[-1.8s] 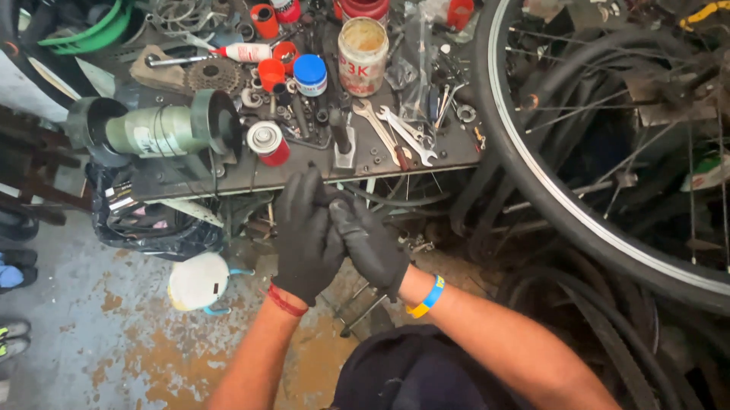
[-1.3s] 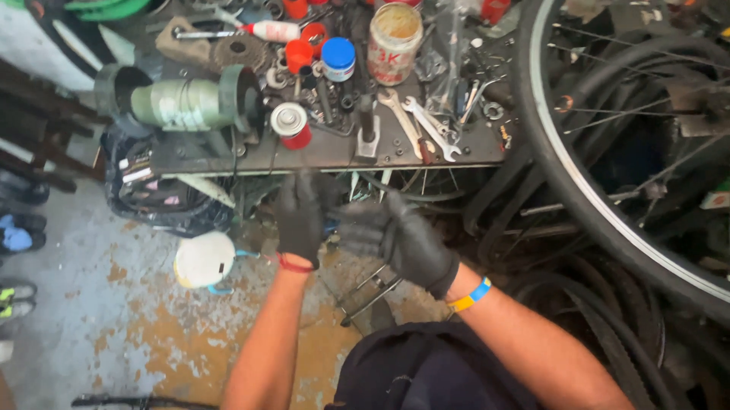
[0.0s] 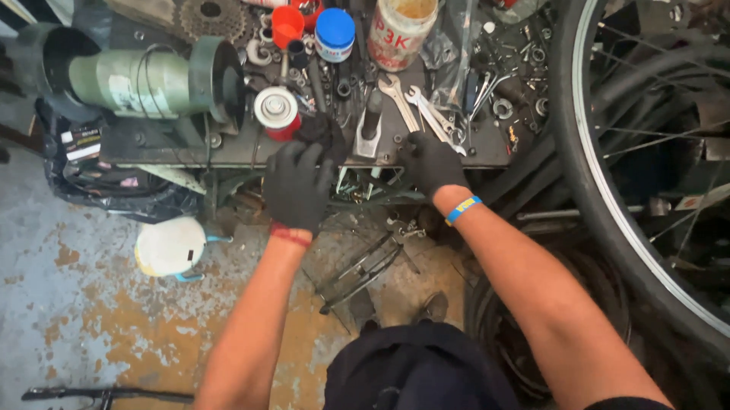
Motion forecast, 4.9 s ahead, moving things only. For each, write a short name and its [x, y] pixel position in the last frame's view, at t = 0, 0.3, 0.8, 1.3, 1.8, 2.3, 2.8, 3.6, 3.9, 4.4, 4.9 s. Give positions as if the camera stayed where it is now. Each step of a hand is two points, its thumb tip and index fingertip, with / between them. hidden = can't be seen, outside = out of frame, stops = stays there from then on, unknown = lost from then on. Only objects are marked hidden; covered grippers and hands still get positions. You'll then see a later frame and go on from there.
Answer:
small metal axle nut: hidden hidden [519, 212] [597, 254] [585, 278] [586, 274] [583, 284] [588, 267] [644, 257] [700, 270] [694, 273]
left hand: [326, 162]/[319, 145] [356, 214]/[357, 207] [519, 230]/[525, 210] [614, 274]/[623, 252] [627, 299]/[654, 288] [606, 294]/[618, 276] [609, 314]/[631, 304] [611, 296]/[617, 252] [682, 285]/[687, 259] outside [698, 289]/[717, 266]
right hand: [399, 150]/[409, 139] [398, 148]/[403, 145] [510, 213]/[497, 180] [569, 252]/[574, 223] [566, 262]/[562, 244] [567, 262]/[552, 261] [566, 263]/[538, 269] [575, 254]/[544, 253] [614, 235]/[597, 246] [678, 270]/[655, 255] [665, 271]/[678, 254]

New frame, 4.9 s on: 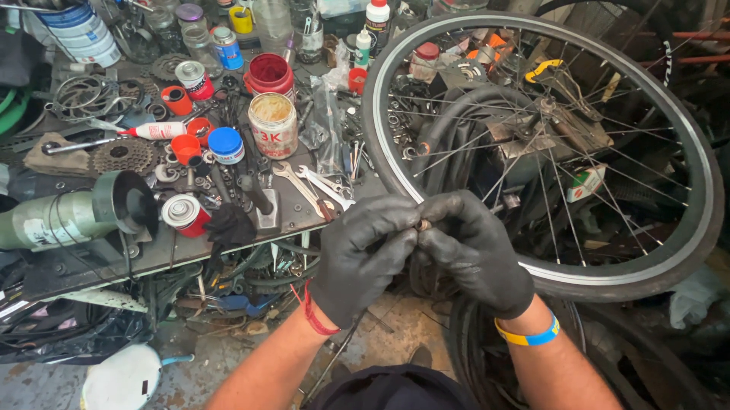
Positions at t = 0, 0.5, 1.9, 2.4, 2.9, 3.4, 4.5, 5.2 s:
small metal axle nut: [423, 225] [448, 220] hidden hidden hidden hidden hidden hidden
left hand: [416, 233]/[417, 215] [444, 221]/[444, 215] [522, 197]/[516, 179] [523, 193]/[514, 173] [536, 191]/[531, 165] [536, 198]/[533, 169] [529, 113]/[526, 106] [550, 102]/[537, 99]
right hand: [421, 233]/[422, 219] [449, 225]/[440, 212] [567, 98]/[536, 87] [563, 92]/[568, 102] [555, 101]/[563, 101] [566, 97]/[557, 105] [603, 83]/[597, 81] [581, 99]/[576, 97]

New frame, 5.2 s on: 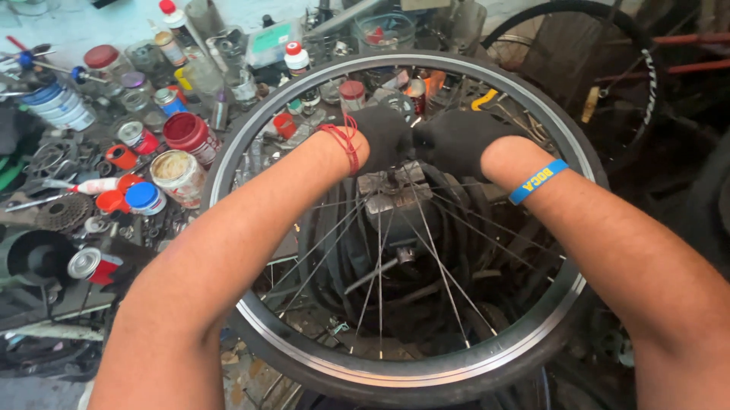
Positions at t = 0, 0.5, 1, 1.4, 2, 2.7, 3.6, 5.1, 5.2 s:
left hand: [404, 152]/[397, 147] [185, 164]/[167, 160] [75, 286]/[57, 293] [225, 164]/[207, 172] [412, 152]/[389, 142] [366, 171]/[369, 164] [366, 178]/[369, 172] [383, 168]/[379, 153] [379, 163]/[376, 150]
right hand: [415, 152]/[424, 147] [290, 150]/[290, 139] [279, 165]/[267, 161] [385, 149]/[370, 143] [429, 152]/[426, 143] [386, 161]/[399, 157] [379, 156]/[396, 151] [386, 159]/[410, 155] [381, 159]/[410, 161]

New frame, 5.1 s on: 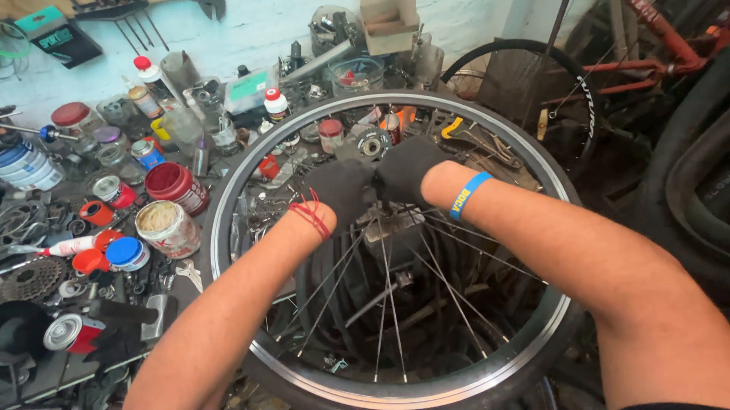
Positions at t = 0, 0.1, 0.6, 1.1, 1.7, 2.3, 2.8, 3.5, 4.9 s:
left hand: [376, 196]/[370, 183] [372, 192]/[368, 180] [364, 190]/[359, 183] [357, 192]/[350, 188] [362, 195]/[360, 189] [356, 195]/[350, 193] [371, 197]/[370, 185] [382, 182]/[368, 173] [358, 190]/[360, 186]
right hand: [378, 188]/[399, 182] [375, 188]/[400, 188] [381, 182]/[400, 183] [373, 189]/[395, 180] [382, 195]/[399, 184] [379, 192]/[397, 187] [376, 184]/[393, 180] [418, 192]/[422, 183] [382, 188]/[395, 180]

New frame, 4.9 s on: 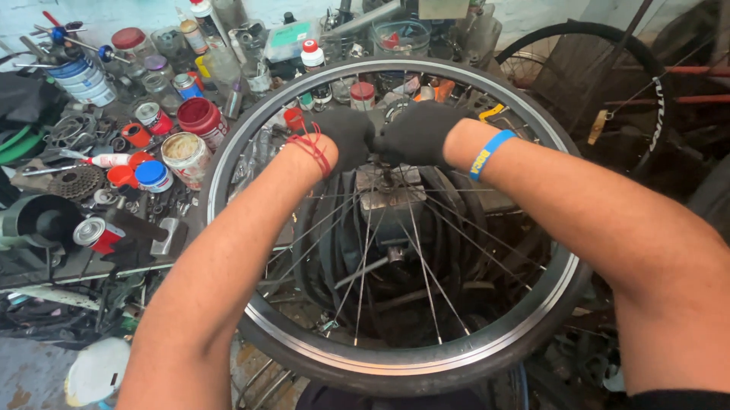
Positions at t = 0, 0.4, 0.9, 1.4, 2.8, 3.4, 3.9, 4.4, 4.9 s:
left hand: [364, 155]/[367, 152] [359, 167]/[364, 162] [362, 158]/[367, 157] [354, 158]/[361, 160] [350, 160]/[357, 162] [338, 157]/[346, 157] [342, 160]/[349, 157] [362, 182]/[340, 179] [388, 224]/[356, 191]
right hand: [382, 156]/[398, 150] [380, 155]/[400, 157] [369, 159]/[400, 155] [377, 166]/[397, 147] [394, 149]/[396, 145] [411, 163]/[417, 155] [385, 161]/[404, 149] [380, 137]/[388, 145] [384, 146]/[391, 144]

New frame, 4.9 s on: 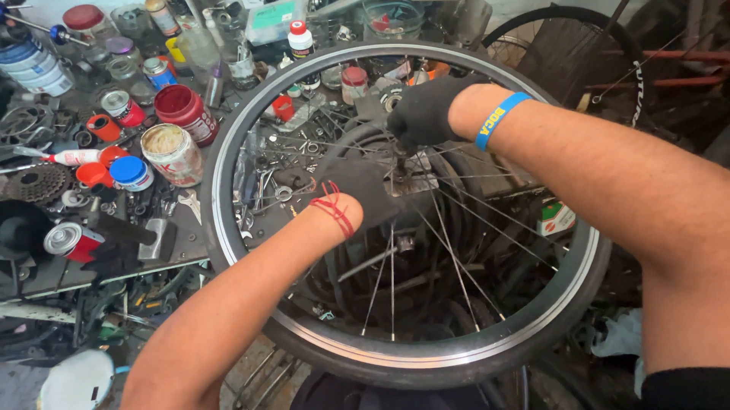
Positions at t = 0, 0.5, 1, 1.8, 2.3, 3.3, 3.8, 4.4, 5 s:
left hand: [411, 215]/[374, 183] [397, 204]/[371, 185] [394, 200]/[371, 194] [400, 212]/[373, 183] [396, 208]/[370, 184] [396, 203]/[372, 187] [394, 204]/[368, 186] [390, 195]/[366, 184] [395, 195]/[367, 182]
right hand: [407, 136]/[413, 133] [403, 154]/[419, 144] [414, 136]/[406, 140] [410, 144]/[416, 138] [413, 153]/[419, 136] [442, 159]/[425, 143] [408, 149]/[419, 138] [403, 154]/[420, 138] [440, 159]/[436, 139]

